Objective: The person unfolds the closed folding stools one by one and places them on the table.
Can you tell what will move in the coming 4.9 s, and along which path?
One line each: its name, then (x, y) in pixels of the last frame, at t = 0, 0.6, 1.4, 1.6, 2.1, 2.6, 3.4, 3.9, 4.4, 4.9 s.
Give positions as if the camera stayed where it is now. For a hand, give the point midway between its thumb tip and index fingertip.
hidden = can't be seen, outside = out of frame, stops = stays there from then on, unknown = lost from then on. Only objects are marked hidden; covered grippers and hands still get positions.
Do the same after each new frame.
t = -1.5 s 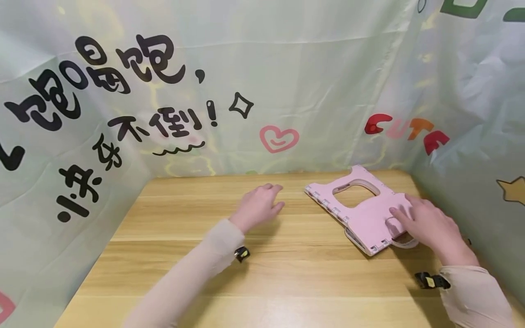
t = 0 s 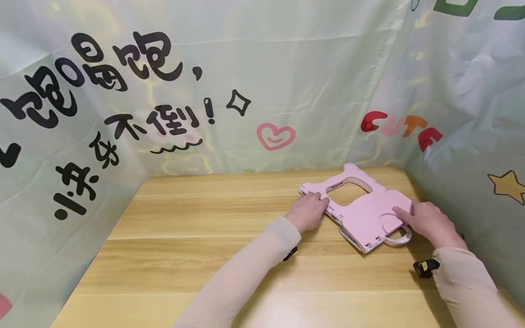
pink folding stool: (361, 209) (333, 212) (283, 231) (277, 238) (274, 244) (273, 245) (270, 248) (274, 246) (281, 238) (285, 231)
left hand: (330, 207) (302, 215) (252, 246) (247, 257) (247, 268) (253, 265) (255, 273) (262, 271) (266, 270) (271, 266)
right hand: (411, 215) (379, 215) (325, 216) (318, 217) (320, 221) (323, 232) (318, 228) (319, 219) (322, 202) (324, 190)

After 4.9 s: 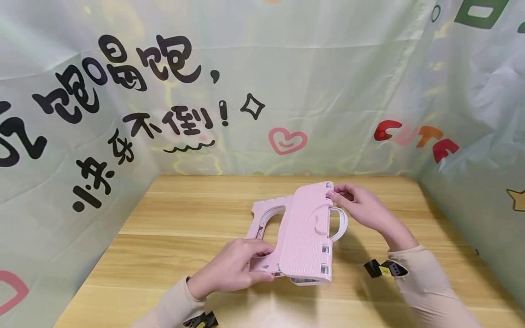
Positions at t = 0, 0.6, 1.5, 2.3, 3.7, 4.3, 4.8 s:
pink folding stool: (295, 234) (299, 227) (295, 219) (288, 216) stops
left hand: (280, 269) (286, 269) (293, 263) (295, 259) (292, 272) (285, 269) (272, 269)
right hand: (334, 195) (333, 182) (316, 163) (302, 211) (290, 261) (303, 261) (315, 260)

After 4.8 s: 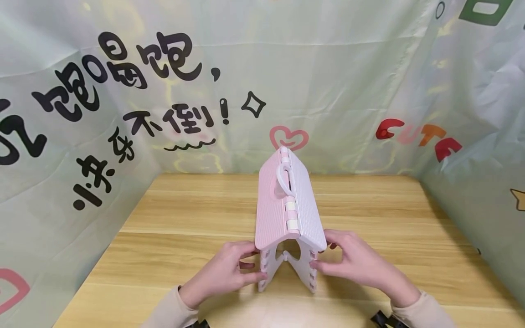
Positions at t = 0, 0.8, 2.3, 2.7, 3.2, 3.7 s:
left hand: (273, 269) (266, 269) (278, 199) stops
right hand: (316, 259) (320, 261) (302, 197) stops

